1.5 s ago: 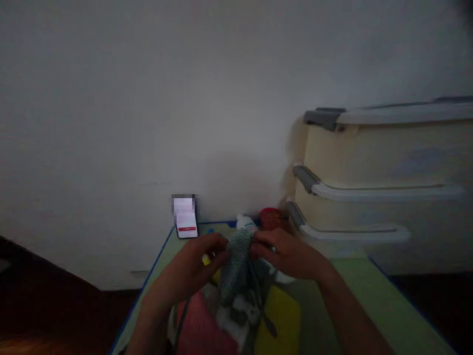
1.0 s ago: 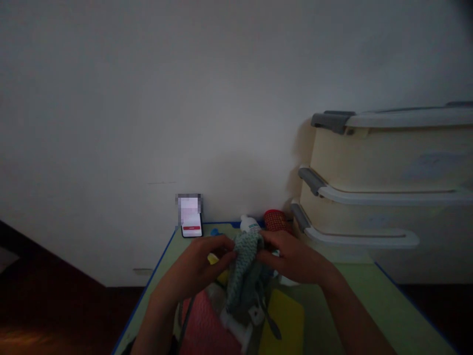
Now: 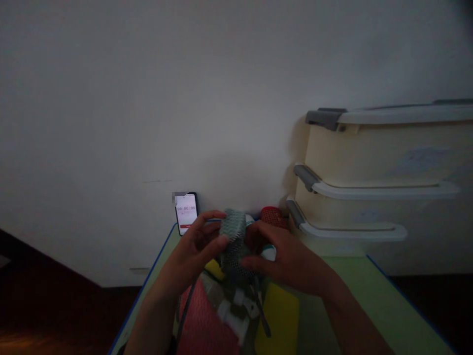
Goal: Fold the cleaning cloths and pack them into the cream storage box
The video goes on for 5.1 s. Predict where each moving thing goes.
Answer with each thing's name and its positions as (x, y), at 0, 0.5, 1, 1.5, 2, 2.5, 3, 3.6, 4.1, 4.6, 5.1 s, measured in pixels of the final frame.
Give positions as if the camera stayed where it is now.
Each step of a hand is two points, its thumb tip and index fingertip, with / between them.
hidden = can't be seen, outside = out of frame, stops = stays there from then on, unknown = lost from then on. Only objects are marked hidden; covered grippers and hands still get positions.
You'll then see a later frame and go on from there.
green cleaning cloth: (234, 244) (236, 251) (247, 252) (247, 263) (261, 259) (235, 258) (230, 274) (247, 270) (251, 256) (242, 264) (248, 262)
left hand: (230, 236)/(226, 219) (239, 246)/(224, 239) (233, 248)/(231, 239) (211, 223)/(213, 231) (221, 269)/(223, 257) (203, 227)/(204, 224) (220, 243)/(227, 237) (222, 258)/(220, 243) (206, 235)/(202, 234) (209, 235)/(206, 238) (208, 239)/(207, 240)
right hand: (240, 264)/(245, 249) (244, 278)/(241, 247) (259, 240)/(257, 239) (263, 270)/(273, 273) (270, 216)/(264, 218) (265, 257)/(257, 250) (238, 259)/(236, 228) (261, 223)/(253, 224) (275, 212)/(271, 217) (267, 228)/(263, 222) (271, 216)/(264, 218)

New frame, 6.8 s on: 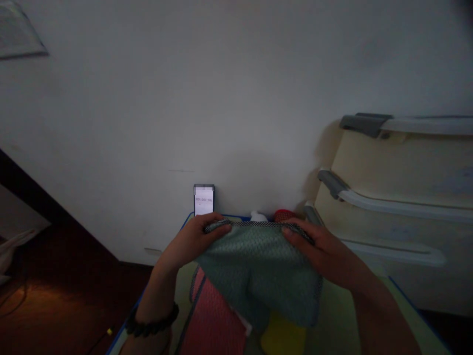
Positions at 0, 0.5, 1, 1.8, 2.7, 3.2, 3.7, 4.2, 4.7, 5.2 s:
green cleaning cloth: (264, 270) (258, 260) (259, 253) (239, 291) (259, 244) (257, 258) (256, 249) (251, 266) (238, 260) (271, 193)
clear pump bottle: (227, 289) (227, 289) (227, 289) (227, 289) (227, 289) (227, 289) (227, 289) (227, 289) (227, 289) (207, 308)
left hand: (232, 226)/(229, 233) (216, 218)/(209, 212) (218, 210)/(212, 206) (247, 238)/(252, 237) (208, 216)/(199, 214) (224, 209)/(218, 210) (217, 224)/(214, 224) (228, 272)/(232, 246) (219, 258)/(215, 230) (201, 314)/(211, 261)
right hand: (283, 229)/(280, 243) (295, 224)/(285, 223) (299, 219)/(294, 219) (275, 250)/(269, 218) (330, 205)/(324, 211) (284, 237)/(280, 239) (293, 217)/(290, 214) (267, 268)/(263, 235) (263, 261)/(254, 251) (288, 202)/(290, 179)

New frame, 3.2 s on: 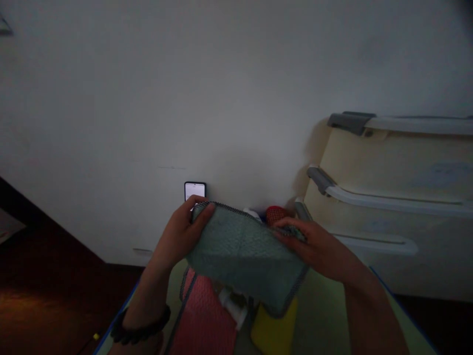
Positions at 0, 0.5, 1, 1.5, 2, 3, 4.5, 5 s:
green cleaning cloth: (248, 254) (248, 246) (243, 264) (230, 258) (261, 192) (251, 216) stops
small blue bottle: hidden hidden (217, 224) (217, 224) (217, 224) (229, 249) (238, 255) (234, 256)
clear pump bottle: (226, 297) (226, 297) (226, 297) (226, 297) (200, 302) (187, 286) stops
left hand: (215, 206)/(209, 208) (208, 222)/(205, 221) (220, 270)/(224, 243) (210, 256)/(207, 228) (192, 312)/(202, 259) (215, 237)/(216, 236) (207, 229)/(205, 223) (206, 236)/(207, 228)
right hand: (274, 233)/(271, 235) (283, 213)/(280, 210) (258, 264)/(255, 231) (254, 257)/(246, 247) (278, 199)/(280, 176) (230, 268)/(230, 245) (228, 267)/(238, 239) (225, 276)/(232, 240)

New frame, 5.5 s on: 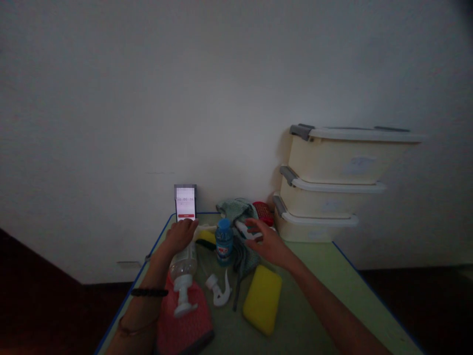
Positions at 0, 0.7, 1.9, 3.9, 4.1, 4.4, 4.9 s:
cream storage box with white lid: (347, 156) (347, 156) (348, 132) (234, 188) (234, 191) (235, 194) (237, 195)
left hand: (200, 221)/(198, 214) (281, 181)/(273, 169) (285, 125)/(293, 114) (160, 187)/(172, 179) (176, 190)/(185, 180) (174, 187)/(183, 174) (175, 189)/(178, 175)
right hand: (247, 241)/(245, 222) (349, 195)/(352, 184) (434, 135)/(393, 122) (296, 184)/(275, 171) (301, 183)/(278, 175) (298, 181)/(278, 169) unknown

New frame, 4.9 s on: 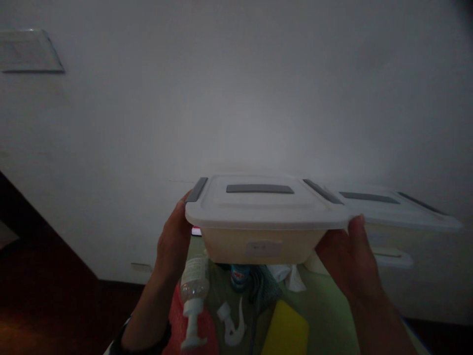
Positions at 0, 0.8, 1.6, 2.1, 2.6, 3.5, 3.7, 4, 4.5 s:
cream storage box with white lid: (263, 217) (280, 216) (282, 198) (292, 187) (278, 192) (255, 234) (261, 237) (264, 242) (263, 244)
small blue bottle: (239, 277) (239, 277) (239, 277) (239, 262) (239, 287) (246, 315) stops
left hand: (197, 204)/(201, 189) (189, 211)/(207, 193) (228, 225)/(219, 199) (240, 239)/(237, 239) (236, 244)/(234, 238) (195, 205)/(205, 204) (206, 216)/(209, 204) (216, 224)/(216, 210) (217, 227)/(210, 209)

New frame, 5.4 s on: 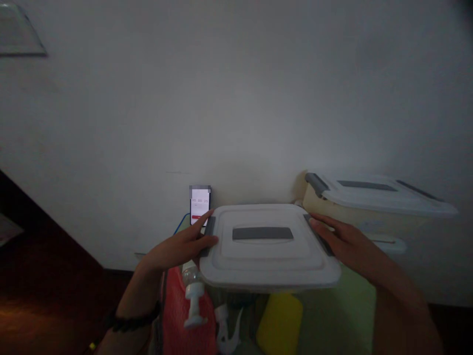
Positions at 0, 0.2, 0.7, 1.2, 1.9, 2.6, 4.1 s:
cream storage box with white lid: (265, 248) (263, 247) (260, 245) (261, 245) (261, 245) (252, 244) (234, 242)
left hand: (217, 236)/(212, 212) (219, 231)/(212, 211) (214, 224)/(212, 208) (214, 226)/(212, 207) (206, 223)/(211, 207) (194, 229)/(205, 205) (188, 209)/(198, 204)
right hand: (309, 221)/(302, 215) (306, 222)/(302, 216) (303, 222)/(302, 216) (304, 224)/(301, 216) (304, 223)/(301, 216) (299, 224)/(295, 210) (275, 228)/(270, 215)

